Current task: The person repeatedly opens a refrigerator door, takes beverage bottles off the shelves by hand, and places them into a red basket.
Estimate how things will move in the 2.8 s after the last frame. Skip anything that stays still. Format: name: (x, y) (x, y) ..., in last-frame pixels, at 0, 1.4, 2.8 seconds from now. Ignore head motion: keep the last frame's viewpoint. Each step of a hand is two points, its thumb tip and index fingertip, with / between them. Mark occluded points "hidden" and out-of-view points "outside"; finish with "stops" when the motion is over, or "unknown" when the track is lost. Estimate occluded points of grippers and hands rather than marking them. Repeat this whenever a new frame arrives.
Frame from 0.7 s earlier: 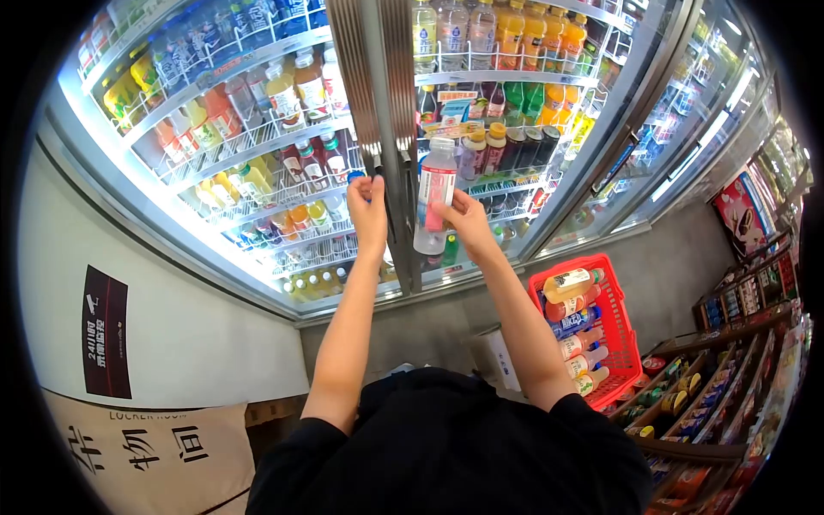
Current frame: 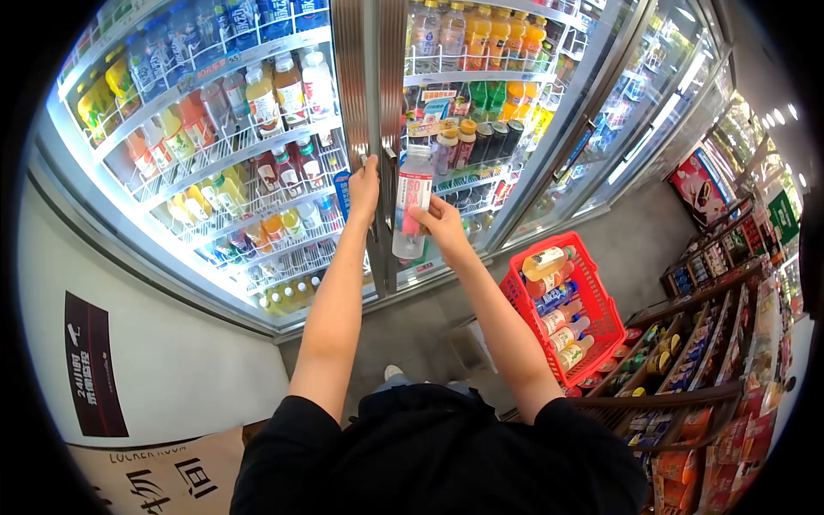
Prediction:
clear bottle with pink and white label: (412, 202) (411, 327) (238, 274)
glass refrigerator door: (229, 167) (198, 418) (198, 418)
left hand: (373, 156)/(377, 179) (366, 342)/(363, 330) (248, 301)/(240, 273)
right hand: (413, 208)/(411, 199) (418, 340)/(401, 316) (245, 295)/(238, 265)

